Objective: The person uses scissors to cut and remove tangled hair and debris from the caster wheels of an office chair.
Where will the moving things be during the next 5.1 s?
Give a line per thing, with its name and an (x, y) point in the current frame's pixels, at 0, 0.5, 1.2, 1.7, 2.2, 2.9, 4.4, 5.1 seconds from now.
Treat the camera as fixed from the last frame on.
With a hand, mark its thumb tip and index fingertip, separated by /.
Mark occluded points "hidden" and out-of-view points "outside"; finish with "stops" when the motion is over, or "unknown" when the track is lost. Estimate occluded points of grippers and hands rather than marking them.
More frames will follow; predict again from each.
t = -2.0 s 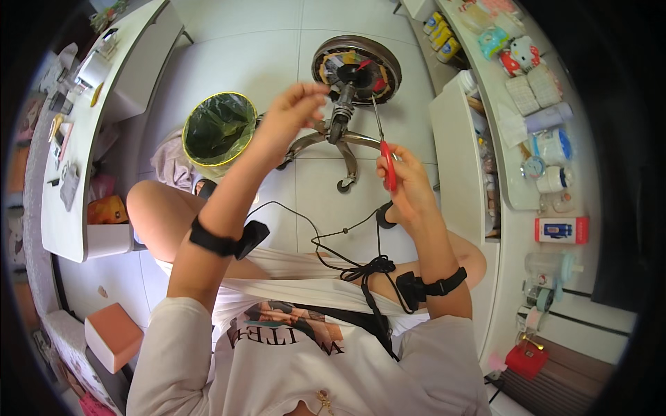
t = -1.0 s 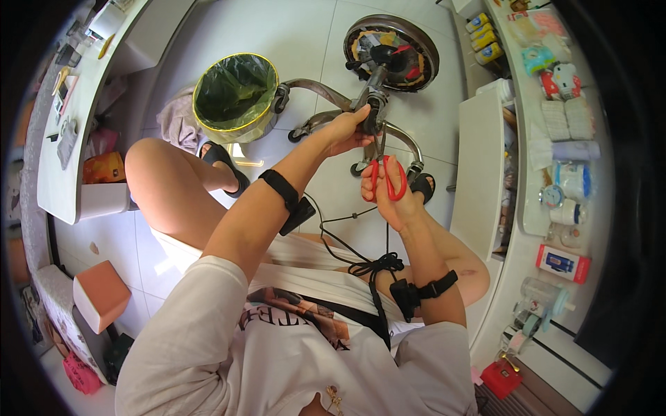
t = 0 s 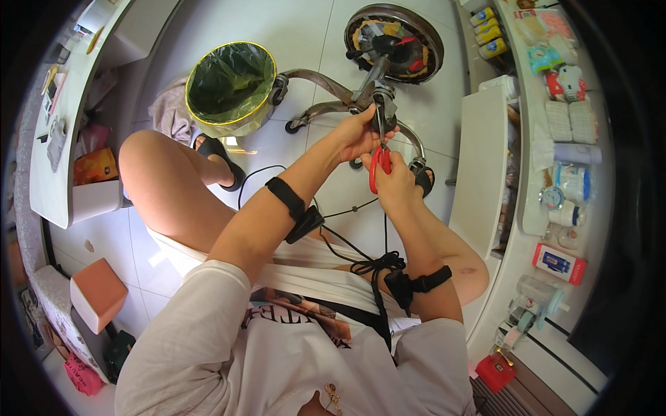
red-handled scissors: (381, 154) (395, 165) (395, 164) (392, 168) (399, 161) (406, 152) (409, 156) (419, 147)
right hand: (363, 159)/(383, 168) (406, 159)/(382, 174) (412, 159)/(382, 173) (380, 170)/(384, 180) (391, 170)/(408, 174) (413, 170)/(412, 164) (406, 170)/(420, 163) (422, 152)/(435, 148)

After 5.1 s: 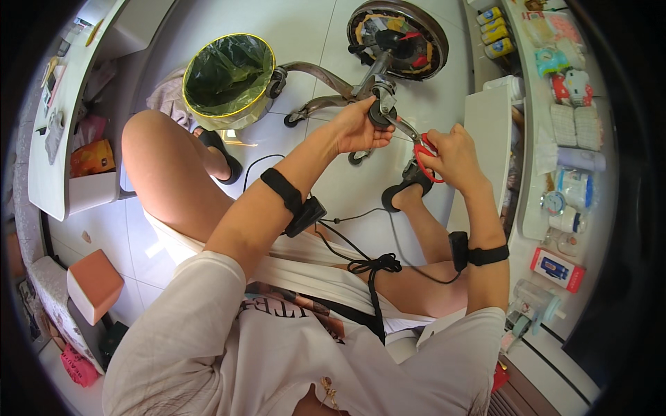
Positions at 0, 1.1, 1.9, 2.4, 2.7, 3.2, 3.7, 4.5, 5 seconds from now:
red-handled scissors: (419, 145) (410, 146) (396, 140) (348, 130) (339, 132) (411, 122) (430, 125) (406, 121) (421, 106)
left hand: (373, 96)/(399, 118) (381, 101)/(398, 120) (368, 101)/(372, 124) (323, 77)/(328, 83) (288, 61)/(292, 70) (239, 72)/(227, 68) (333, 83)/(327, 70) (374, 111)/(372, 104) (373, 109)/(371, 103)
right hand: (423, 151)/(436, 147) (410, 153)/(422, 151) (384, 141)/(393, 157) (345, 127)/(345, 150) (355, 121)/(331, 155) (406, 121)/(394, 131) (407, 123)/(415, 121) (388, 122)/(403, 118) (401, 108)/(414, 105)

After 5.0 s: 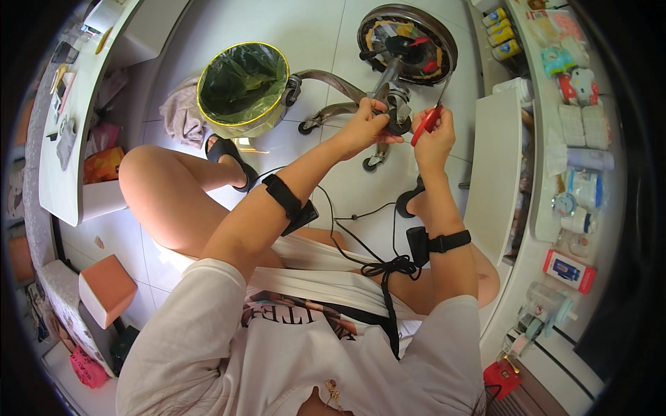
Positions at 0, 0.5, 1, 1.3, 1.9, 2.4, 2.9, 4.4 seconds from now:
red-handled scissors: (434, 112) (432, 120) (428, 119) (433, 124) (431, 120) (426, 118) (428, 119) (417, 161)
left hand: (387, 116)/(385, 110) (387, 117)/(386, 107) (389, 117)/(385, 108) (387, 117)/(384, 109) (400, 127)/(385, 113) (386, 119)/(385, 116) (387, 118)/(386, 116) (390, 123)/(386, 122)
right hand: (415, 115)/(427, 111) (409, 122)/(423, 116) (413, 121)/(425, 117) (411, 122)/(419, 120) (408, 120)/(414, 120) (404, 121)/(411, 121) (405, 120)/(414, 120) (408, 155)/(419, 181)

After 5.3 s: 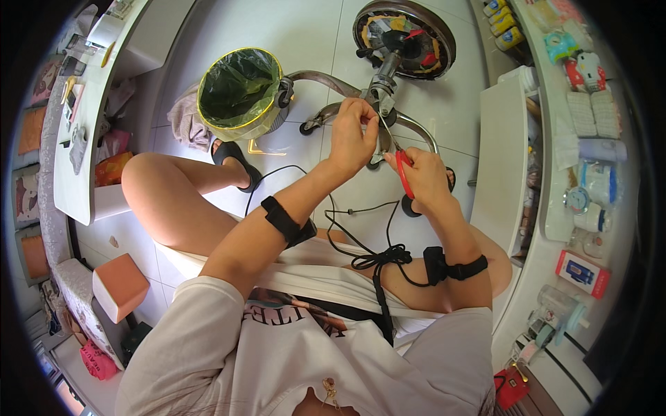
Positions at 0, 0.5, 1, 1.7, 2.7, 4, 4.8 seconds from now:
red-handled scissors: (400, 157) (399, 156) (400, 156) (410, 149) (417, 140) (428, 136) (412, 111)
left hand: (375, 118)/(371, 116) (375, 117)/(372, 114) (374, 118)/(371, 115) (374, 118)/(371, 115) (231, 86)/(227, 86) (350, 89)/(339, 88) (378, 99)/(395, 120)
right hand: (387, 156)/(409, 172) (388, 157)/(409, 167) (387, 159)/(407, 166) (397, 138)/(403, 161) (407, 132)/(406, 155) (405, 144)/(411, 139) (392, 117)/(408, 105)

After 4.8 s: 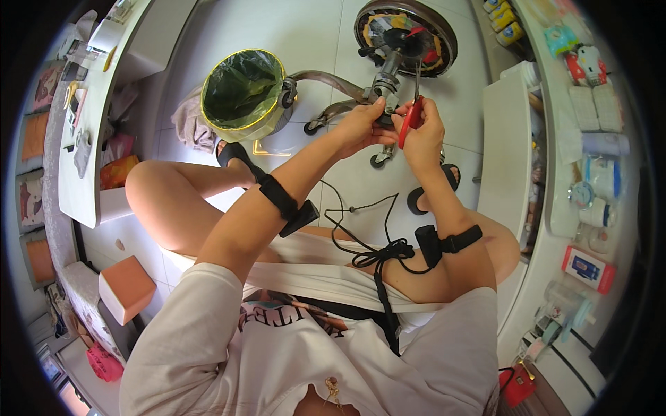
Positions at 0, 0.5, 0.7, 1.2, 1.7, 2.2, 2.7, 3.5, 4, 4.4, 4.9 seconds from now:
red-handled scissors: (414, 108) (422, 111) (421, 110) (402, 108) (416, 108) (415, 108) (419, 110) (433, 109) (408, 108) (421, 111) (412, 110)
left hand: (381, 97)/(398, 118) (380, 96)/(397, 119) (379, 96)/(398, 118) (383, 98)/(396, 118) (388, 107)/(387, 117) (380, 118)/(371, 104) (382, 121)/(379, 100) (376, 110)/(381, 99) (375, 108)/(379, 99) (375, 103)/(382, 100) (377, 101)/(383, 98)

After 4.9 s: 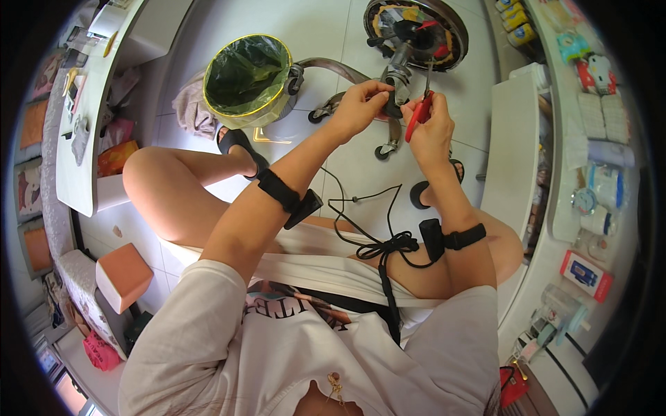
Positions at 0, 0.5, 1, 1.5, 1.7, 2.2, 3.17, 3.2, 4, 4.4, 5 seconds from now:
red-handled scissors: (424, 104) (428, 107) (448, 104) (432, 143) (430, 141) (428, 138) (426, 137) (426, 137) (421, 95) (428, 94) (427, 92)
left hand: (389, 93)/(395, 91) (386, 98)/(379, 87) (400, 115)/(389, 95) (392, 111)/(386, 92) (392, 112)/(385, 93) (388, 108)/(385, 91) (397, 115)/(400, 102) (398, 113)/(400, 103) (384, 95)/(388, 92) (385, 97)/(386, 93) (385, 86)/(389, 81)
right hand: (403, 107)/(422, 103) (401, 109)/(418, 105) (424, 97)/(435, 101) (423, 151)/(447, 150) (420, 150)/(443, 146) (422, 147)/(444, 145) (418, 144)/(440, 143) (419, 144)/(441, 143) (409, 98)/(408, 100) (403, 93)/(411, 95) (399, 94)/(409, 95)

